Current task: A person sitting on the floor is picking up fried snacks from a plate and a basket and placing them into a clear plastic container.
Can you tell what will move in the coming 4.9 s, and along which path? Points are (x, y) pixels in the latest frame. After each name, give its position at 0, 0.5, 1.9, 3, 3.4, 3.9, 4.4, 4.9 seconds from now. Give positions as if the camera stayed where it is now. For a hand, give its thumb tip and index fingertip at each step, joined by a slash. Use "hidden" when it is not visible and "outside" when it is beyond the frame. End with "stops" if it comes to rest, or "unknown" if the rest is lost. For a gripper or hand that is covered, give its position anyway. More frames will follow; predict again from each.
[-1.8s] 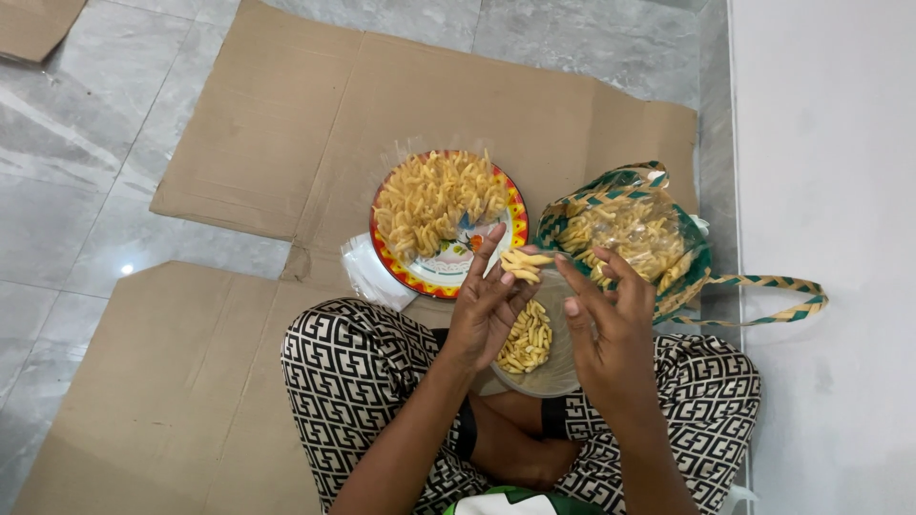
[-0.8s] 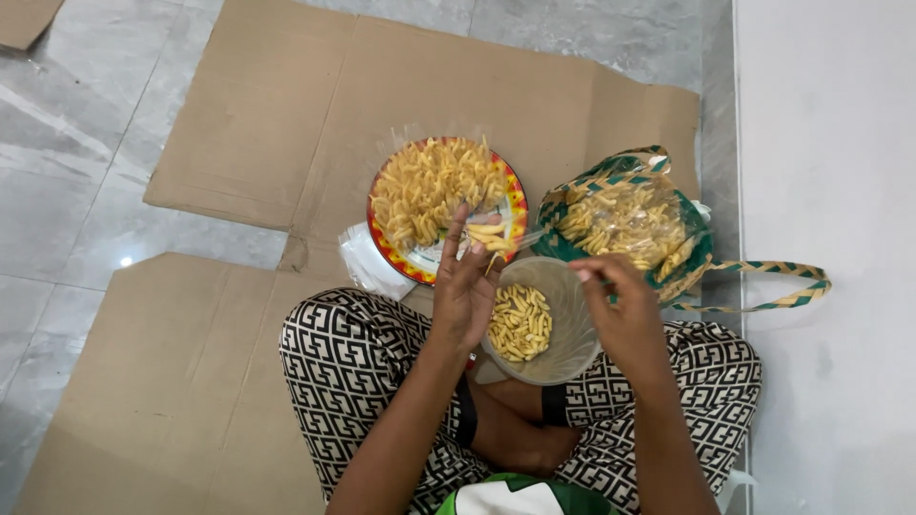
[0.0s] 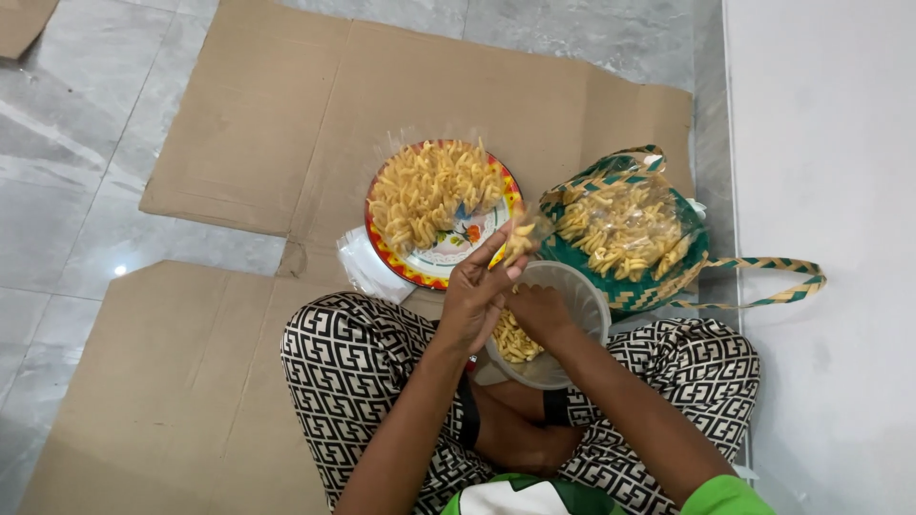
small clear plastic snack bag: (522, 236) (510, 248) (538, 261) (538, 264) (531, 257) (512, 239) stops
left hand: (513, 276)/(508, 234) (506, 263)/(509, 230) (511, 276)/(523, 249) (522, 275)/(535, 242) (516, 265)/(525, 233) (493, 255)/(501, 223) stops
right hand: (526, 305)/(503, 279) (530, 310)/(518, 298) (618, 263)/(597, 254) (560, 291)/(540, 271) (557, 277)/(538, 269) (518, 323)/(508, 320) (515, 343)/(517, 339) (514, 307)/(512, 304)

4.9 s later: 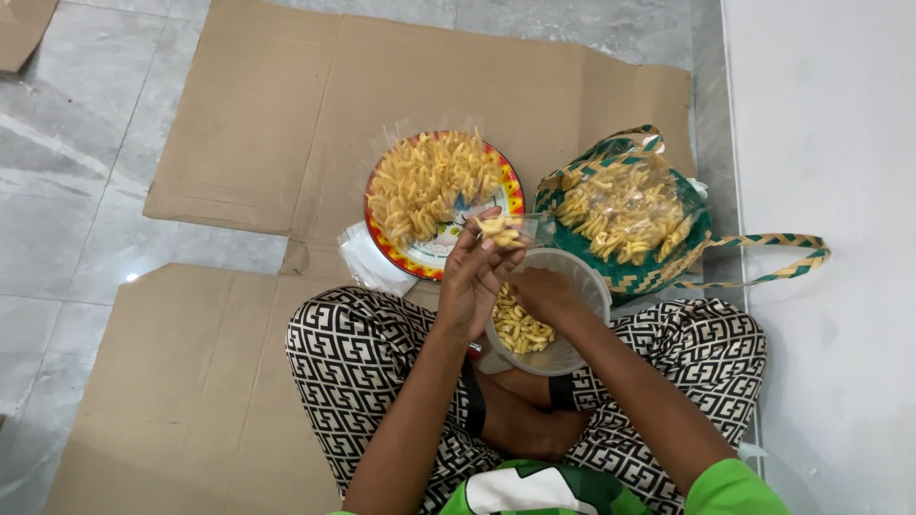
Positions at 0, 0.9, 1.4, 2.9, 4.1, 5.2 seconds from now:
small clear plastic snack bag: (505, 232) (504, 230) (503, 228) (537, 246) stops
left hand: (488, 240)/(494, 210) (486, 237)/(490, 203) (481, 238)/(485, 212) (521, 254)/(515, 225) stops
right hand: (517, 297)/(515, 294) (506, 322)/(508, 316) (528, 330)/(524, 323) (578, 248)/(575, 243) (572, 254)/(541, 247) (561, 248)/(543, 252)

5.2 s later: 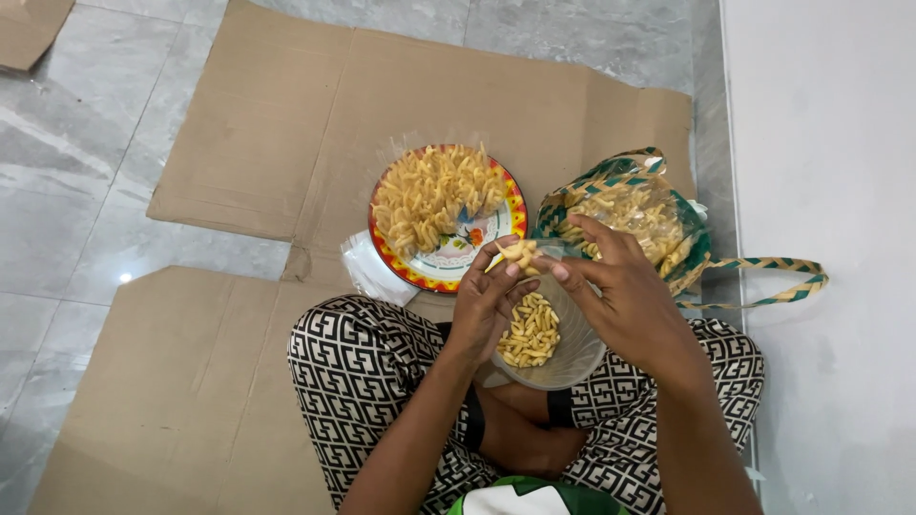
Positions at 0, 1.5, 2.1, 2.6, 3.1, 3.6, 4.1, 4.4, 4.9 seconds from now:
small clear plastic snack bag: (527, 256) (563, 307) (535, 279) (446, 232) (501, 210) stops
left hand: (511, 267)/(512, 238) (557, 332)/(563, 285) (536, 298)/(535, 264) (453, 242)/(435, 233) (509, 226)/(493, 210) (511, 230)/(501, 213) (511, 227)/(496, 210) stops
right hand: (555, 263)/(537, 267) (600, 309)/(585, 310) (708, 285)/(717, 297) (669, 274)/(675, 268) (663, 272)/(650, 268) (655, 278)/(649, 268) (652, 277)/(648, 267) (650, 278)/(647, 266) (656, 268)/(640, 262)

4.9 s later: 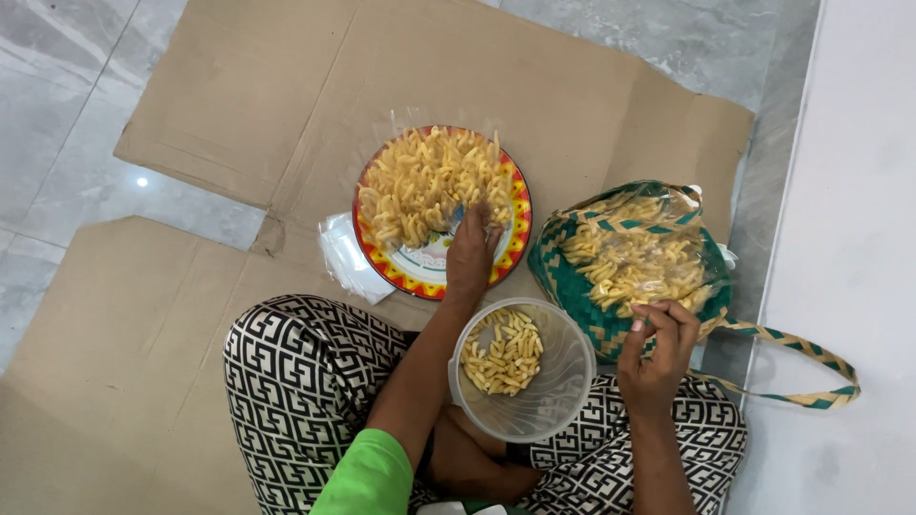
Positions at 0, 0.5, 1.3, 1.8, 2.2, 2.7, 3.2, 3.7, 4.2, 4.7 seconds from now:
small clear plastic snack bag: hidden hidden hidden hidden hidden (338, 234) (398, 203) (518, 281) (589, 323) (591, 332)
left hand: (503, 230)/(486, 212) (506, 236)/(486, 216) (340, 242)/(323, 245) (333, 251)/(327, 252) (333, 252)/(325, 247) (320, 240)/(317, 229) (400, 217)/(397, 220) (512, 289)/(507, 283) (572, 359)/(574, 310) (574, 335)/(582, 324)
right hand: (645, 319)/(629, 307) (647, 315)/(630, 304) (649, 333)/(645, 327) (651, 333)/(644, 323) (649, 332)/(645, 320) (647, 331)/(643, 314) (640, 329)/(635, 315) (627, 330)/(622, 310) (615, 334)/(601, 332) (610, 338)/(600, 337)

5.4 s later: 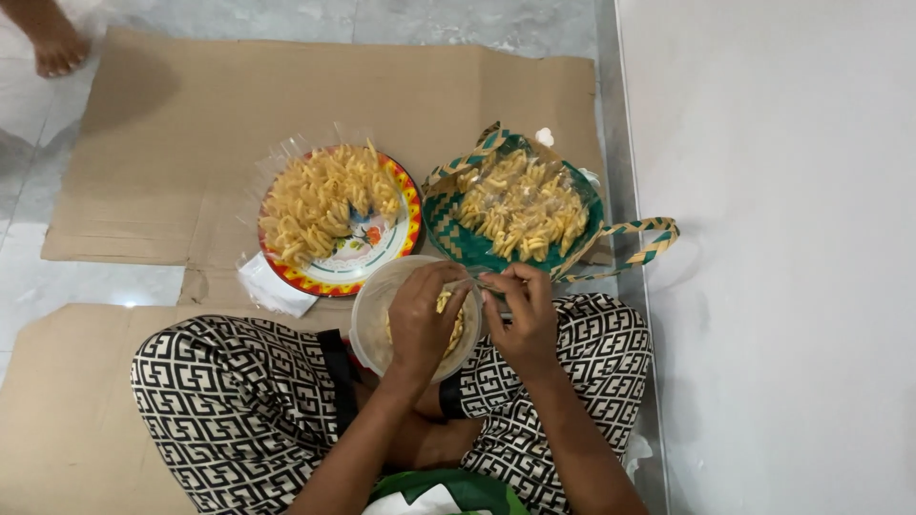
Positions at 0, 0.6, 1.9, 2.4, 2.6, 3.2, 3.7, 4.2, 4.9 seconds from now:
small clear plastic snack bag: (477, 285) (476, 280) (453, 284) (446, 289) (424, 271) (399, 244) (394, 246) (394, 247) (386, 248)
yellow fried snack stick: hidden hidden hidden hidden hidden hidden hidden (435, 273) (381, 251)
left hand: (472, 282)/(465, 277) (474, 285)/(481, 260) (416, 279)/(434, 240) (425, 299)/(442, 265) (402, 279)/(410, 239) (410, 266)/(387, 227) (410, 268)/(388, 229) (403, 262)/(384, 222) (401, 262)/(382, 220)
right hand: (487, 289)/(482, 276) (469, 302)/(466, 288) (466, 319)/(444, 289) (447, 323)/(431, 295) (458, 312)/(440, 286) (417, 343)/(427, 329) (427, 352)/(431, 340) (432, 282)/(435, 269) (412, 252)/(384, 245)

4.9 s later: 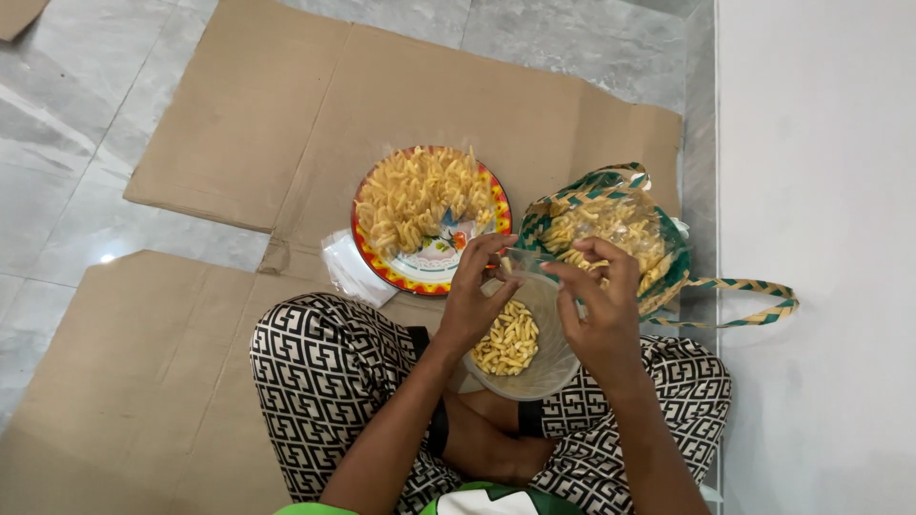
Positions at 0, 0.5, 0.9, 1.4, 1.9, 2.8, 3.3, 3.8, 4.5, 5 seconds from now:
pinch of yellow fried snack sticks: hidden hidden hidden hidden hidden hidden (559, 272) (564, 266) (507, 264) (507, 261)
right hand: (563, 275)/(544, 264) (549, 279)/(545, 279) (537, 326)/(531, 314) (512, 369)/(508, 355) (504, 376)/(501, 364) (538, 333)/(527, 318) (568, 284)/(556, 267) (568, 273)/(562, 255) (496, 343)/(500, 328) (490, 374)/(482, 347)

